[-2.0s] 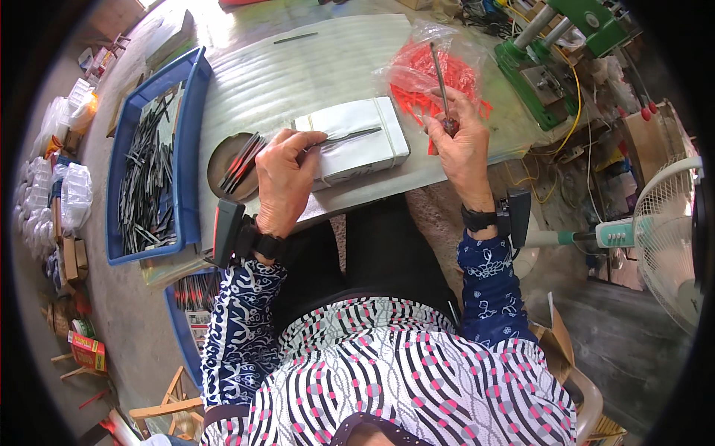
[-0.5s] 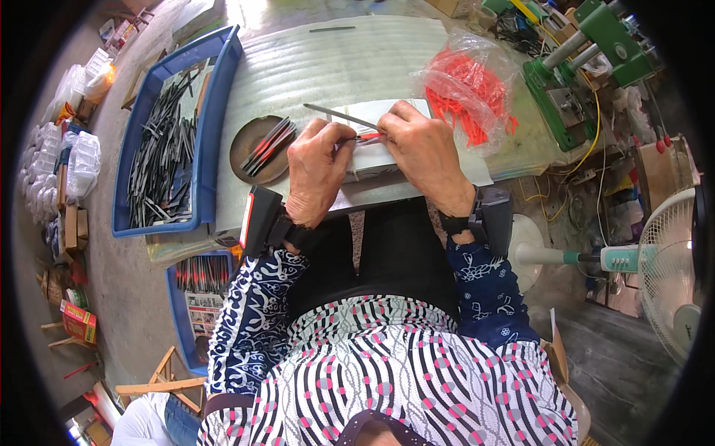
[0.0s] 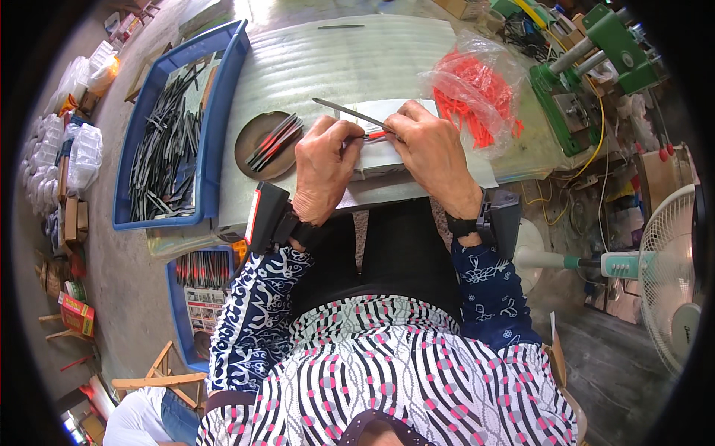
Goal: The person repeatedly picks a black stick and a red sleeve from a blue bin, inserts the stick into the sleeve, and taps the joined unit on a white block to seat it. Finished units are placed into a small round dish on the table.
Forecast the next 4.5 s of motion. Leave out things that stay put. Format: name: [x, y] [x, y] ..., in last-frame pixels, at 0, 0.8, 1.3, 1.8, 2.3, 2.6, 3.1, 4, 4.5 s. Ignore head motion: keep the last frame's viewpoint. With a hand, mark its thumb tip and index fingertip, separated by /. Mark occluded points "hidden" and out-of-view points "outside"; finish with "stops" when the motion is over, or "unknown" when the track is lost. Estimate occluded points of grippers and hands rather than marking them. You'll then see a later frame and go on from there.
screwdriver with dark handle: [378, 123] [434, 100] [418, 98] [441, 98] [456, 82] [430, 96] [377, 100] [424, 97] [521, 87]
right hand: [394, 128]/[395, 129] [397, 115]/[408, 105] [375, 102]/[395, 95] [401, 95]/[417, 89] [416, 87]/[430, 83] [390, 97]/[406, 93] [345, 113]/[367, 96] [382, 110]/[396, 107] [453, 70]/[461, 68]

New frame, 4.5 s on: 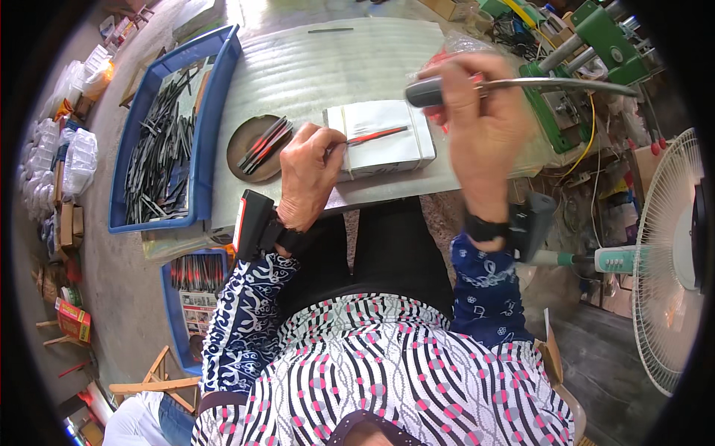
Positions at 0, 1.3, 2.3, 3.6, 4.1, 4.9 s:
screwdriver with dark handle: [503, 84] [438, 111] [440, 107] [431, 112] [469, 116] [368, 131]
black stick: [371, 137] [265, 143] hidden hidden hidden hidden
red sleeve: [370, 137] [266, 144] hidden hidden hidden hidden
red sleeve: hidden hidden hidden hidden [448, 142] [367, 137]
left hand: [340, 144]/[340, 138] [249, 165]/[247, 155] [179, 188]/[178, 184] [339, 145]/[343, 136] [346, 140]/[352, 133] [348, 139]/[346, 131]
right hand: [434, 70]/[443, 67] [400, 112]/[409, 117] [400, 112]/[410, 112] [437, 122]/[443, 124] [450, 138]/[443, 126] [382, 133]/[381, 135]

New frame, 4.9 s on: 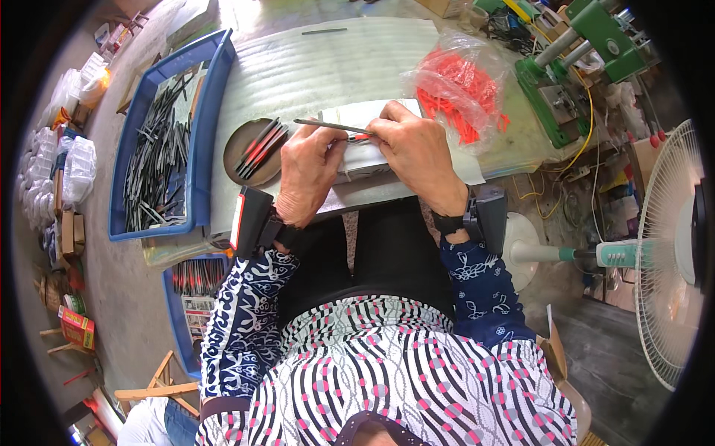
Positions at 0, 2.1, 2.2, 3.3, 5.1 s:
screwdriver with dark handle: [364, 132] [427, 98] [424, 95] [460, 72] [440, 112]
left hand: [344, 140]/[342, 132] [344, 144]/[344, 139] [344, 145]/[343, 140] [343, 141]/[341, 135] [170, 199]/[171, 195]
right hand: [378, 133]/[378, 135] [389, 97]/[406, 95] [388, 102]/[405, 99] [353, 88]/[376, 81] [405, 111]/[409, 117]

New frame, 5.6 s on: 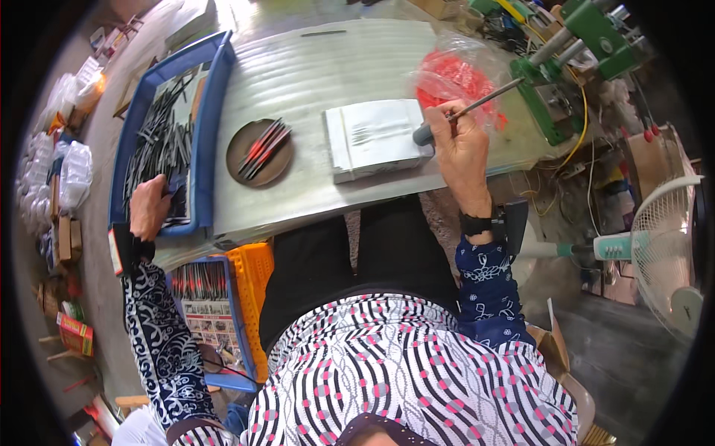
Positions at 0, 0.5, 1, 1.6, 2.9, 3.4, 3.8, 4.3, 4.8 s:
screwdriver with dark handle: [463, 113] [438, 104] [433, 91] [438, 109] [448, 105] [428, 114] [379, 127] [370, 129] [368, 132]
black stick: hidden hidden [245, 128] [358, 132] [371, 135] [372, 135] [365, 137] [361, 139] [359, 140]
red sleeve: hidden hidden hidden hidden [435, 132] [401, 134] [371, 124] [365, 135] [362, 137]
left hand: [166, 196]/[161, 190] [153, 167]/[151, 160] [223, 121]/[223, 115] [327, 131]/[327, 128] [337, 143]/[339, 137] stops
right hand: [427, 112]/[435, 120] [442, 119]/[443, 111] [430, 101]/[441, 107] [444, 120]/[448, 126] [437, 120]/[434, 108] [413, 137]/[411, 129] [391, 133]/[387, 127] [388, 132]/[385, 130] [383, 133]/[385, 135]

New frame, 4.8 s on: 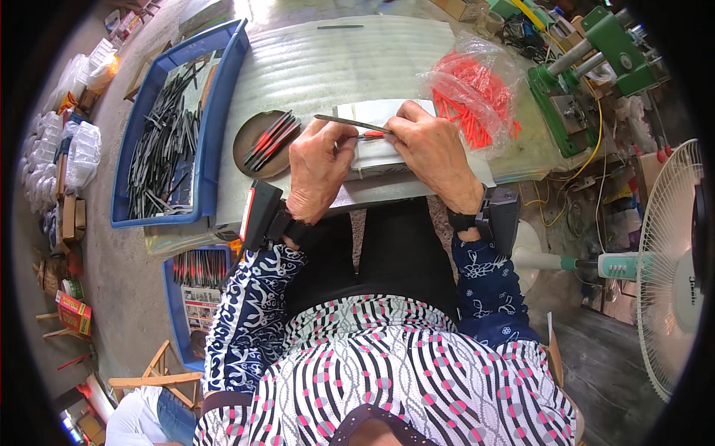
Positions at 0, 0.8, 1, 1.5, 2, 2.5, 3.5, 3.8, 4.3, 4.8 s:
screwdriver with dark handle: [380, 129] [374, 126] [375, 120] [373, 124] [505, 86] [517, 79] [371, 99] [486, 72] [451, 98] [432, 95]
left hand: [352, 139]/[352, 133] [350, 135]/[350, 129] [351, 136]/[351, 130] [351, 136]/[351, 130] [349, 140]/[349, 133] [348, 139]/[348, 133] [349, 142]/[348, 137] [351, 140]/[349, 136] [342, 143]/[342, 138] [335, 149]/[335, 146]
right hand: [395, 132]/[398, 134] [390, 129]/[392, 133] [388, 125]/[387, 128] [381, 130]/[382, 126] [442, 87]/[449, 91] [452, 76]/[458, 81] [344, 114]/[365, 107] [402, 75]/[413, 81] [410, 97]/[417, 104] [402, 106]/[416, 111]

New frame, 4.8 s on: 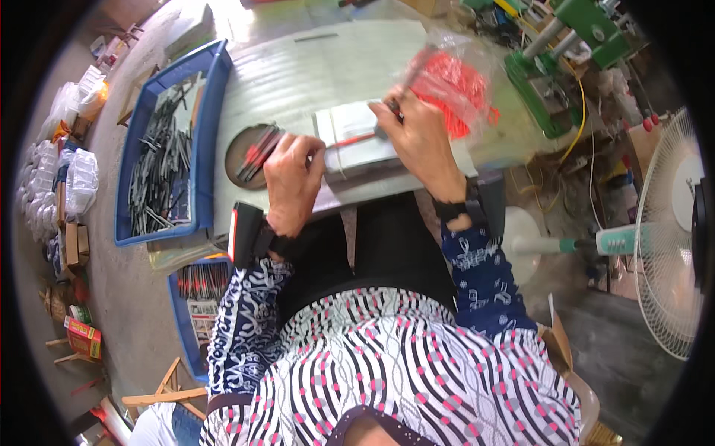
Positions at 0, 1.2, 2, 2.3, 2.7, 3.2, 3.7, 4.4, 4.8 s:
screwdriver with dark handle: [403, 93] [427, 109] [470, 101] [429, 108] [422, 111] [428, 109] [393, 111] [351, 126] [345, 128]
black stick: hidden hidden hidden hidden [310, 127] [367, 130] [359, 133] [351, 138] [349, 139]
red sleeve: hidden hidden hidden hidden hidden hidden [390, 122] [353, 136] [350, 137]
left hand: [319, 154]/[319, 151] [182, 184]/[182, 181] [165, 195]/[162, 191] [159, 174]/[157, 166] [292, 140]/[295, 133] [355, 135]/[354, 125] [332, 143]/[335, 137] stops
right hand: [376, 107]/[391, 109] [391, 115]/[401, 119] [446, 100]/[450, 108] [436, 123]/[439, 122] [428, 124]/[435, 124] [432, 128]/[434, 123] [395, 125]/[396, 121] [367, 128]/[363, 129] [365, 130]/[361, 131]

